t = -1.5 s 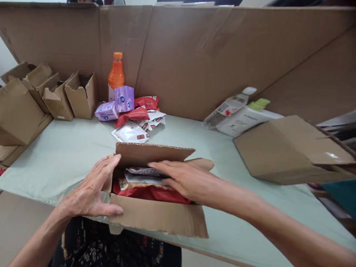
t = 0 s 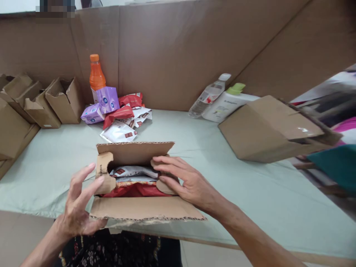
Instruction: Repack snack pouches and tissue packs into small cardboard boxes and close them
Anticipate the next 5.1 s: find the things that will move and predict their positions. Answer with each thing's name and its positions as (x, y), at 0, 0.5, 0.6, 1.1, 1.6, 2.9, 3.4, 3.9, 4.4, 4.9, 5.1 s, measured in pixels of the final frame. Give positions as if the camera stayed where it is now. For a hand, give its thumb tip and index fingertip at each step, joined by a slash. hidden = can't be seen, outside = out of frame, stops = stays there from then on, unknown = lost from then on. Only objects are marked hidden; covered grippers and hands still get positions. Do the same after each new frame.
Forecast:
taped cardboard box: (139, 184) (139, 174) (139, 176) (138, 168) (163, 167) (268, 171) stops
small plain cardboard box: (65, 101) (65, 101) (65, 101) (65, 101) (65, 101) (65, 101) (65, 104) (71, 108) (66, 107) (62, 141) (109, 170)
left hand: (107, 216)/(105, 176) (103, 180)/(94, 159) (104, 178)/(97, 157) (101, 172)/(110, 160) (119, 162)/(127, 153) (133, 214)/(139, 201) (66, 110)/(61, 101) (58, 108)/(55, 108) (63, 102)/(57, 99) (52, 144)/(54, 146) (71, 192)/(79, 196)
right hand: (161, 172)/(150, 170) (172, 151)/(160, 138) (169, 162)/(153, 152) (155, 196)/(140, 161) (171, 197)/(151, 165) unknown

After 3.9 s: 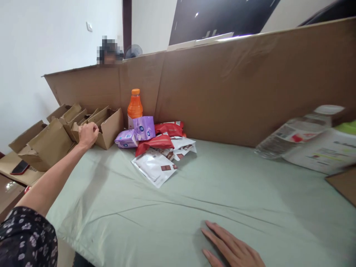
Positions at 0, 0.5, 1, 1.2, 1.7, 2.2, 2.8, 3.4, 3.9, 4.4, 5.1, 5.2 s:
small plain cardboard box: (108, 128) (105, 127) (99, 161) (147, 211) (154, 216) (175, 212) (181, 212) (182, 213) (191, 230) (186, 219) (192, 223) (193, 222)
purple tissue pack: (144, 128) (144, 128) (144, 128) (144, 128) (144, 128) (144, 128) (146, 130) (147, 133) (152, 123) (222, 219) (158, 213) (157, 215)
left hand: (100, 129)/(97, 129) (104, 124)/(100, 120) (94, 166)/(94, 167) (109, 231)/(116, 240) (118, 237)/(116, 208) (133, 231)/(120, 183) (131, 244)/(124, 188) (134, 242)/(125, 188) (136, 242)/(132, 188) (137, 234)/(132, 184) (139, 240)/(133, 186) (138, 238)/(133, 186)

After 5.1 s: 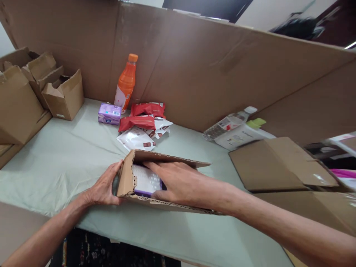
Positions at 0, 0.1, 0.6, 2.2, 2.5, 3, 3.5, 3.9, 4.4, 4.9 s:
small plain cardboard box: (164, 183) (165, 183) (171, 187) (207, 217) (207, 217) (197, 203) (191, 195) (179, 189) (185, 187) (184, 185)
purple tissue pack: (110, 113) (110, 113) (110, 113) (80, 135) (221, 159) (195, 154) (197, 175) (184, 184) (194, 185) (194, 185)
left hand: (125, 203)/(122, 160) (125, 202)/(121, 160) (130, 208)/(120, 165) (116, 202)/(76, 150) (200, 244)/(176, 180) (159, 198)/(170, 204) (159, 196)/(165, 204) (158, 196)/(168, 202) (132, 198)/(126, 166) (141, 188)/(142, 165)
right hand: (151, 190)/(143, 173) (151, 191)/(143, 175) (138, 132)/(139, 133) unknown

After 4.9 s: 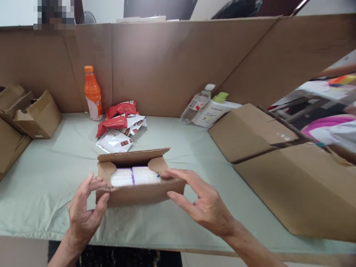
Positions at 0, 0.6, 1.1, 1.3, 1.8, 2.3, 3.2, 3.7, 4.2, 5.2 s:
small plain cardboard box: (136, 179) (135, 179) (147, 174) (189, 161) (218, 129) (217, 126) (216, 132) stops
small cardboard box with notched flaps: (38, 116) (38, 116) (38, 116) (38, 116) (38, 116) (38, 116) (38, 116) (38, 116) (38, 116) (75, 161)
left hand: (103, 191)/(93, 171) (107, 196)/(109, 178) (116, 181)/(122, 164) (140, 183)/(146, 166) (131, 197)/(137, 187) (134, 195)/(139, 189) (135, 194)/(140, 189) (134, 194)/(140, 190) (137, 207)/(138, 196) (40, 174)/(43, 175)
right hand: (169, 186)/(164, 169) (160, 201)/(148, 175) (173, 197)/(158, 170) (208, 168)/(201, 147) (219, 127)/(235, 115) (219, 127)/(232, 119) (271, 109)/(278, 105) unknown

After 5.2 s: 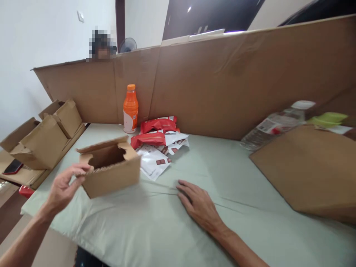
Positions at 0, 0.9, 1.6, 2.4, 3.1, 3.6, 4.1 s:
small cardboard box with notched flaps: (110, 168) (153, 228) (151, 230) (163, 217) (180, 248) (180, 248) (160, 232)
red walnut snack pouch: (148, 139) (148, 139) (148, 139) (147, 134) (118, 184) (154, 196) (154, 209)
left hand: (84, 175)/(86, 176) (147, 260)/(123, 255) (102, 231)/(107, 208) (110, 239)/(113, 202) (112, 251)/(114, 157) (161, 241)/(139, 167) (112, 241)/(121, 243)
right hand: (180, 191)/(176, 187) (156, 229)/(162, 238) (202, 240)/(188, 220) (154, 135)/(153, 137) (161, 189)/(157, 181) (162, 255)/(158, 189) (176, 225)/(177, 219)

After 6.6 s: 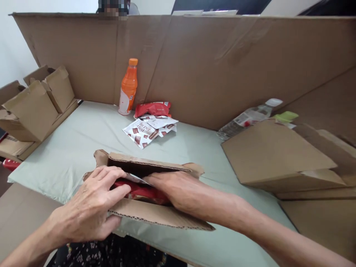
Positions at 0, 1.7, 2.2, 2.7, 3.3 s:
red walnut snack pouch: (142, 191) (153, 194) stops
white Super Meal pouch: (141, 133) (168, 107) (119, 110) (182, 183) (138, 170)
left hand: (109, 209)/(130, 195) (129, 194)/(129, 149) (116, 161)/(118, 162) (156, 210)/(165, 189) (129, 190)/(123, 152)
right hand: (161, 190)/(147, 196) (170, 106)/(173, 108) unknown

